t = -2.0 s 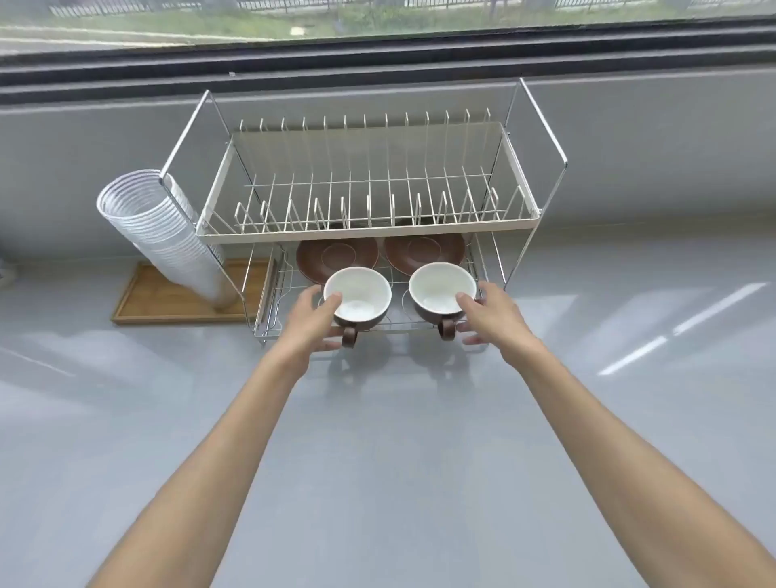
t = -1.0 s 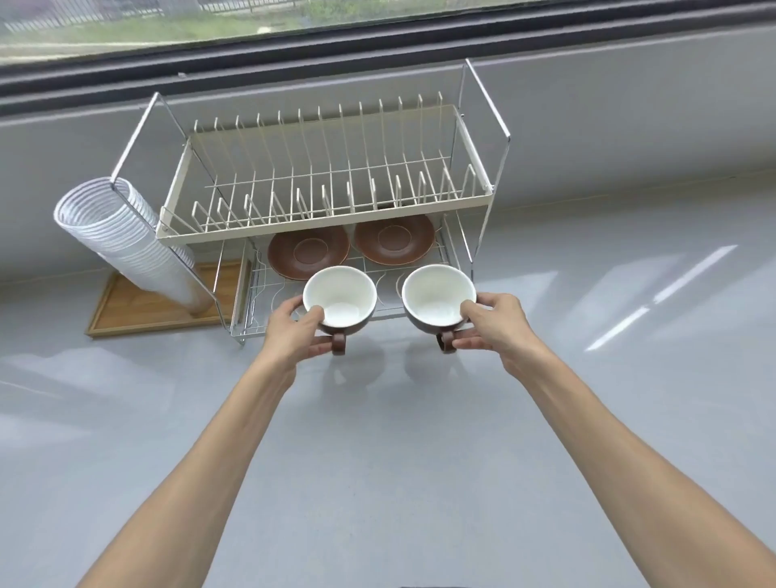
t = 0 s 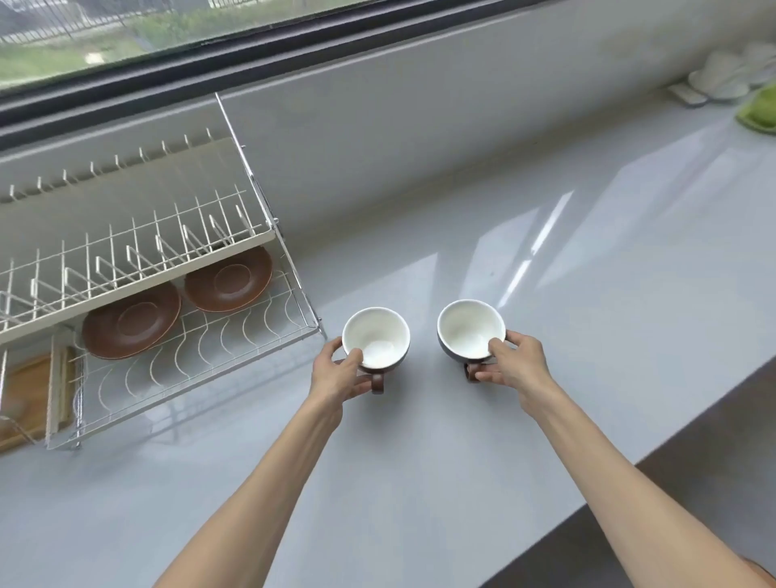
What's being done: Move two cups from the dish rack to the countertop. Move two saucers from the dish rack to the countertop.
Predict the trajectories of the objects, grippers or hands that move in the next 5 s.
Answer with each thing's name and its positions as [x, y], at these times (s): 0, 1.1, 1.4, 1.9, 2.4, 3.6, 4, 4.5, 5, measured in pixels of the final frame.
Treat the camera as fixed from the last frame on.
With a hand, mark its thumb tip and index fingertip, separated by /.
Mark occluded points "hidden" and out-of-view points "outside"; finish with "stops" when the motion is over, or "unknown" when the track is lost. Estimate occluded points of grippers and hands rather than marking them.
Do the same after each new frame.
brown saucer: [229, 279] [229, 279] [229, 279] [229, 279] [229, 279] [228, 278] [232, 293] [219, 349] [292, 435]
left hand: [356, 358]/[346, 339] [361, 351]/[350, 337] [350, 360]/[346, 345] [231, 385]/[226, 354] [178, 350]/[160, 323] [210, 316]/[211, 316] [210, 333]/[199, 315] [184, 382]/[200, 365] [247, 447]/[258, 434]
right hand: [497, 353]/[486, 339] [494, 351]/[485, 335] [480, 356]/[485, 334] [335, 357]/[338, 324] [241, 348]/[238, 314] unknown

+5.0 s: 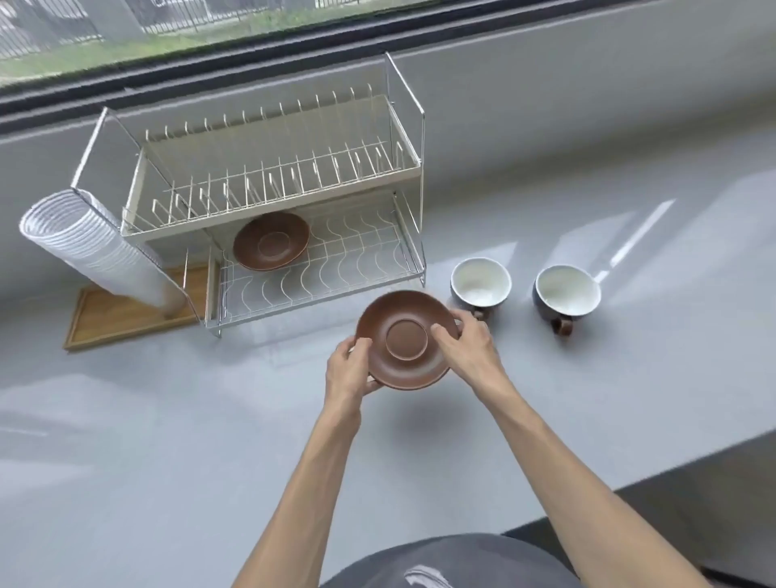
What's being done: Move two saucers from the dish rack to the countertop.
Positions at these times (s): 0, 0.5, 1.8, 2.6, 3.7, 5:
brown saucer: [406, 339] [506, 389] [561, 400] stops
brown saucer: [272, 241] [272, 241] [272, 241] [272, 241] [272, 241] [305, 278]
left hand: [368, 343]/[374, 338] [466, 379]/[481, 384] [520, 392]/[517, 378] [376, 343]/[360, 316] [245, 251]/[231, 257] [271, 252]/[259, 256]
right hand: [434, 326]/[445, 315] [541, 382]/[545, 375] [589, 400]/[612, 394] [415, 341]/[428, 314] [285, 241]/[300, 228] [319, 263]/[332, 248]

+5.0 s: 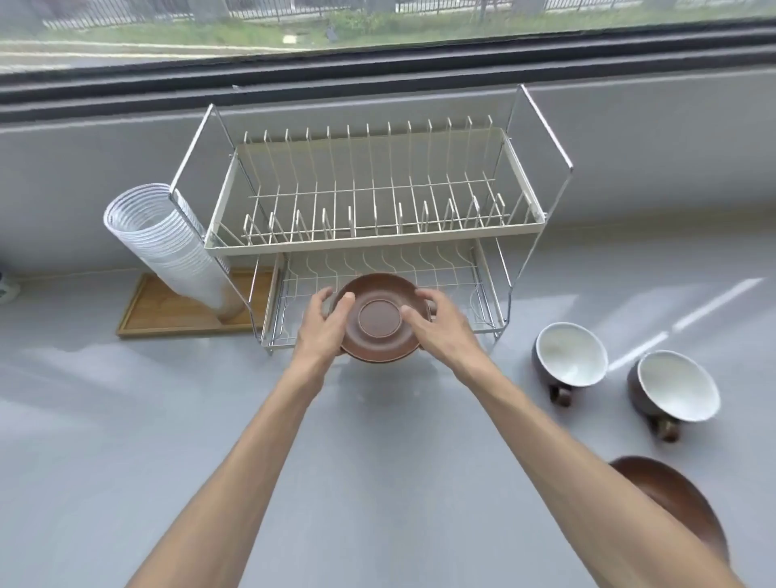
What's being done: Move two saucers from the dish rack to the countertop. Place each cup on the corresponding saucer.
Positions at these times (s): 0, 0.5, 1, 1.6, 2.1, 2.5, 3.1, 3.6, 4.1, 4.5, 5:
brown cup with white interior: [673, 389] [673, 389] [673, 389] [673, 389] [673, 389] [673, 389] [673, 389] [671, 386] [693, 410] [692, 486] [687, 530]
brown saucer: [380, 318] [466, 427] [518, 468] stops
left hand: [355, 289]/[335, 284] [458, 395]/[452, 397] [502, 428]/[489, 421] [504, 432]/[482, 420] [527, 440]/[502, 411] [629, 429]/[606, 401] [675, 370]/[639, 360] [669, 364]/[682, 369] [700, 385]/[673, 380] [703, 462]/[674, 449] [694, 500]/[669, 493]
right hand: [402, 307]/[414, 290] [499, 423]/[506, 405] [556, 471]/[561, 452] [554, 480]/[558, 460] [606, 467]/[603, 446] [703, 446]/[693, 430] [729, 389]/[723, 386] [722, 379]/[696, 377] [752, 410]/[725, 402] [750, 492]/[723, 475] [737, 533]/[706, 519]

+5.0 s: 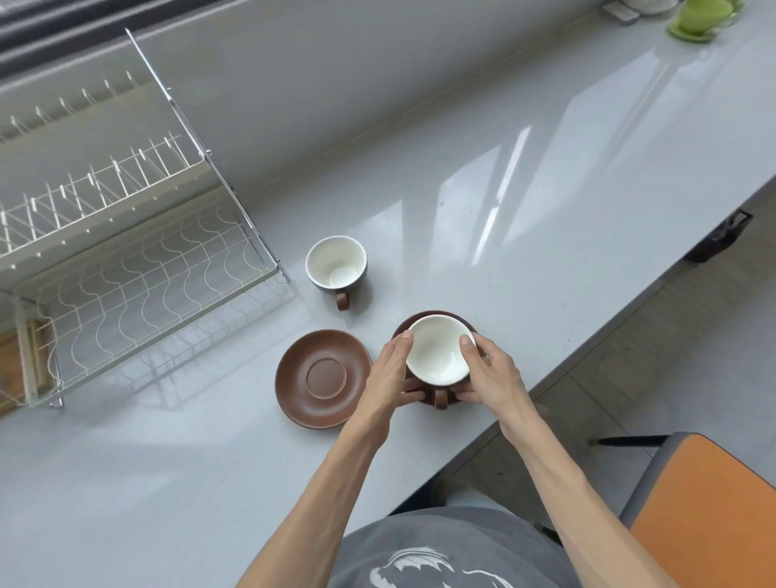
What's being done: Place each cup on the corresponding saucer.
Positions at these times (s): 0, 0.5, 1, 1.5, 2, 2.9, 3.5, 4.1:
brown cup with white interior: [336, 265] [336, 265] [336, 265] [336, 265] [336, 265] [336, 278] [317, 345] [311, 377]
left hand: [414, 329]/[418, 333] [417, 328]/[415, 328] [396, 326]/[388, 318] [326, 302]/[310, 275] [320, 257]/[299, 244] [320, 269]/[312, 266] [300, 340]/[294, 329] [291, 375]/[285, 362]
right hand: [461, 335]/[455, 336] [463, 336]/[462, 331] [444, 310]/[455, 298] [367, 283]/[380, 259] [339, 256]/[362, 227] [340, 262]/[358, 258] [320, 333]/[341, 320] [311, 367]/[330, 351]

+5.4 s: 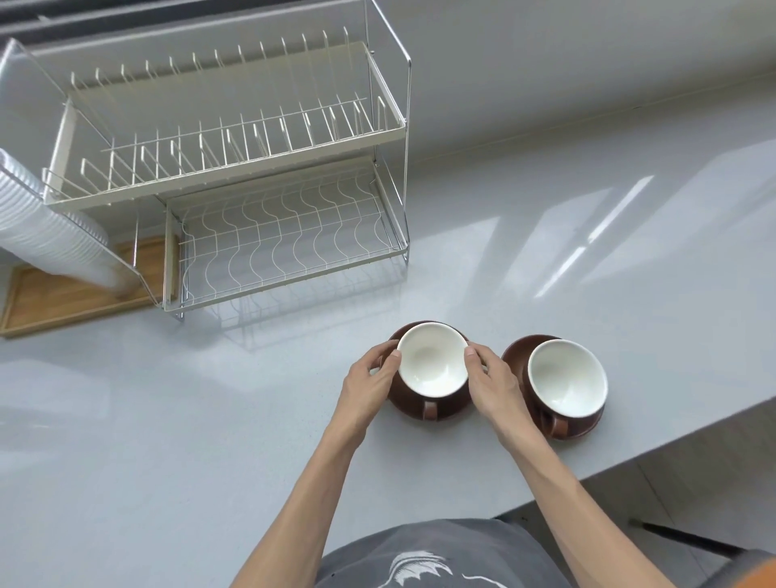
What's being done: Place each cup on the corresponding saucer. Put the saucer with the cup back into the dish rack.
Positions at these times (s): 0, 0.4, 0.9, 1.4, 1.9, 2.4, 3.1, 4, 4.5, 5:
brown cup with white interior: [433, 361] [411, 348] [358, 281] [326, 214] [326, 191] stops
brown saucer: [430, 375] [412, 363] [363, 304] [334, 239] [333, 214] stops
left hand: [403, 349]/[406, 341] [380, 341]/[381, 334] [318, 283]/[320, 277] [293, 216]/[294, 213] [304, 192]/[301, 193] [306, 194]/[305, 201] [331, 242]/[325, 231] [508, 354]/[495, 321] [532, 363]/[507, 341] [537, 362]/[528, 349]
right hand: [471, 348]/[458, 358] [445, 324]/[440, 344] [390, 254]/[397, 279] [360, 192]/[361, 210] [357, 170]/[350, 186] [359, 175]/[350, 183] [368, 229]/[372, 219] [548, 361]/[572, 335] [590, 368]/[596, 358] [598, 371]/[579, 367]

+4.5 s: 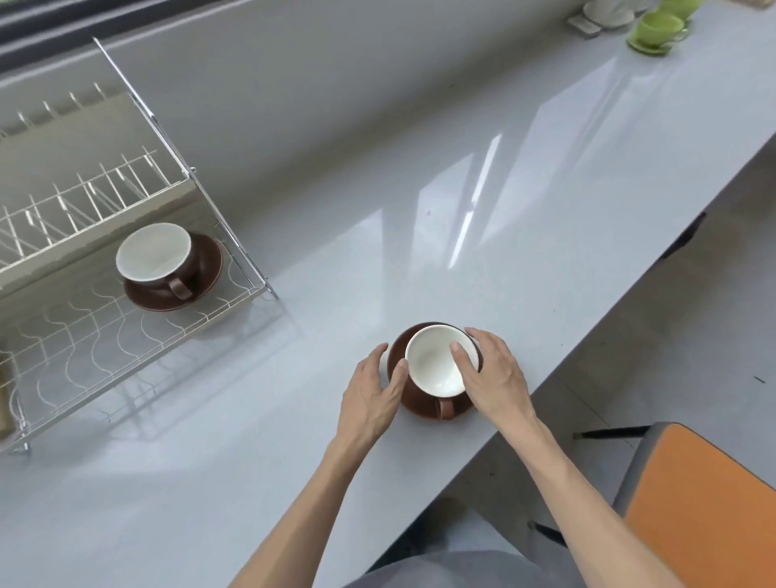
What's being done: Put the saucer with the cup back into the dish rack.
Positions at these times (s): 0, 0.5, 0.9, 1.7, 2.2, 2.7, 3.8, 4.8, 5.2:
brown cup with white interior: [440, 361] [437, 363] [400, 372] [210, 404] [98, 390] [38, 347] [19, 330] [28, 327] [28, 327]
brown saucer: [432, 375] [431, 375] [401, 381] [252, 403] [155, 392] [93, 359] [59, 343] [48, 342] [48, 342]
left hand: [405, 359]/[386, 342] [409, 357]/[404, 344] [372, 366]/[376, 358] [172, 412]/[182, 394] [58, 406]/[69, 388] outside/[6, 350] outside [114, 270]/[96, 264] [128, 266]/[122, 270]
right hand: [455, 344]/[463, 331] [467, 342]/[455, 342] [430, 345]/[419, 348] [239, 357]/[238, 364] [125, 341]/[133, 362] [59, 302]/[71, 311] [57, 287]/[74, 313] [151, 243]/[180, 240] [186, 232]/[195, 240]

